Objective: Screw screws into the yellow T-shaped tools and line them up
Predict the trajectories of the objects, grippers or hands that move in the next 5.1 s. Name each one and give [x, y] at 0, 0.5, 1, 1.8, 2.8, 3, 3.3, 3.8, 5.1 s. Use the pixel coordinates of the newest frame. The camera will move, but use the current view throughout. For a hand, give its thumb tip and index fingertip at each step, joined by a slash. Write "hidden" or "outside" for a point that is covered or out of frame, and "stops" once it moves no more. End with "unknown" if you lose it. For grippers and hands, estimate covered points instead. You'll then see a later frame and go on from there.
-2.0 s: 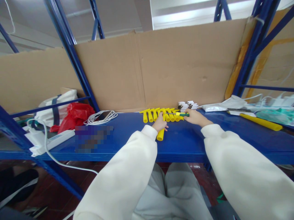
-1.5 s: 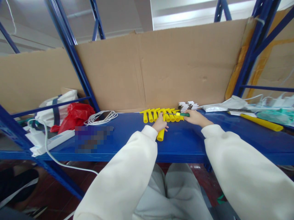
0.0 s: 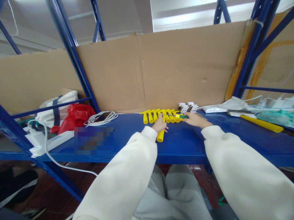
yellow and green screwdriver: [180, 116] [180, 117] [180, 116] [181, 116] [181, 117] [181, 119] [180, 120] [178, 125] [180, 126]
yellow T-shaped scraper: [161, 130] [161, 130] [162, 130] [162, 130] [162, 130] [161, 130] [162, 129] [162, 126] [162, 124]
left hand: [167, 123]/[163, 111] [167, 123]/[163, 111] [168, 123]/[162, 110] [167, 123]/[163, 110] [167, 123]/[163, 109] [167, 123]/[163, 110] [167, 122]/[163, 110] [168, 118]/[161, 109] [165, 117]/[160, 107]
right hand: [184, 119]/[182, 120] [184, 119]/[182, 118] [185, 120]/[183, 119] [184, 120]/[182, 119] [185, 121]/[183, 118] [186, 122]/[183, 119] [186, 123]/[183, 121] [181, 126]/[178, 126] [172, 122]/[172, 125]

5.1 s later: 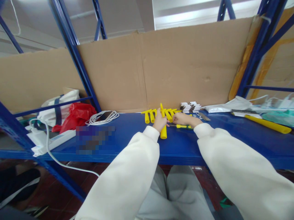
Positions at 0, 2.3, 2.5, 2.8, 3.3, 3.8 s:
yellow T-shaped scraper: [164, 124] [171, 109] [171, 111] [175, 113] stops
left hand: [167, 117]/[161, 106] [163, 115]/[172, 104] [162, 118]/[172, 106] [166, 121]/[178, 113] [166, 123]/[178, 117] [165, 123]/[176, 116]

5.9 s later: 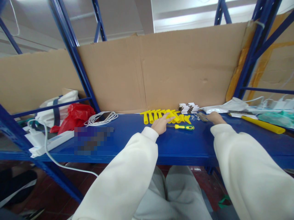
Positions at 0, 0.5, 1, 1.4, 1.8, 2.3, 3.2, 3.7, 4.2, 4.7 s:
yellow T-shaped scraper: [174, 116] [174, 116] [174, 116] [175, 117] [175, 117] [176, 117] [175, 116] [175, 117] [178, 115] [181, 113]
left hand: [163, 124]/[174, 118] [164, 123]/[174, 118] [165, 123]/[176, 118] [166, 124]/[178, 119] [166, 124]/[178, 119] [166, 124]/[176, 118] [165, 124]/[175, 119] [166, 124]/[175, 116] [169, 123]/[176, 115] [172, 122]/[175, 113]
right hand: [199, 114]/[201, 113] [197, 114]/[202, 115] [196, 111]/[196, 111] [178, 116]/[169, 110] [178, 117]/[169, 114] [181, 113]/[176, 113] [190, 120]/[189, 121] [177, 113]/[177, 113] [185, 108]/[185, 107] [193, 104]/[195, 105]

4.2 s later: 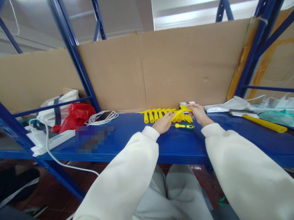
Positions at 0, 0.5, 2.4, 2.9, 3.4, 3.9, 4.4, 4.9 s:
yellow T-shaped scraper: [179, 114] [182, 112] [140, 114] [139, 117] stops
yellow T-shaped scraper: [260, 122] [260, 122] [260, 122] [257, 121] [242, 105] [225, 87] [172, 104] [168, 109]
black and white card sleeve: [243, 114] [243, 114] [243, 114] [243, 114] [233, 98] [219, 78] [167, 97] [162, 104]
left hand: [170, 122]/[176, 114] [172, 121]/[176, 112] [146, 119]/[148, 118] [147, 120]/[148, 119] [149, 116]/[152, 113] [154, 114]/[156, 108] [160, 111]/[155, 102] [159, 112]/[159, 106]
right hand: [185, 107]/[185, 106] [194, 103]/[195, 104] [197, 107]/[196, 107] [249, 120]/[257, 119] unknown

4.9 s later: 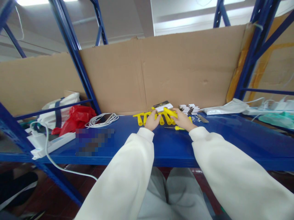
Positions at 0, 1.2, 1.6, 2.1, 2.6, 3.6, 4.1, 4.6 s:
yellow T-shaped scraper: [168, 111] [154, 110] [151, 111] [146, 113] [146, 115] [160, 121] [161, 124] [159, 126]
black and white card sleeve: [163, 106] [164, 111] [163, 111] [161, 115] [176, 109] [207, 111] [206, 111] [205, 110]
left hand: [160, 115]/[159, 109] [161, 113]/[163, 112] [161, 113]/[162, 112] [151, 107]/[154, 109] [152, 111]/[152, 111] [162, 115]/[161, 113] [165, 117]/[161, 114] [163, 118]/[159, 112]
right hand: [171, 116]/[170, 109] [166, 116]/[168, 106] [166, 115]/[170, 113] [166, 112]/[171, 118] [182, 106]/[185, 107] [213, 109]/[213, 106] unknown

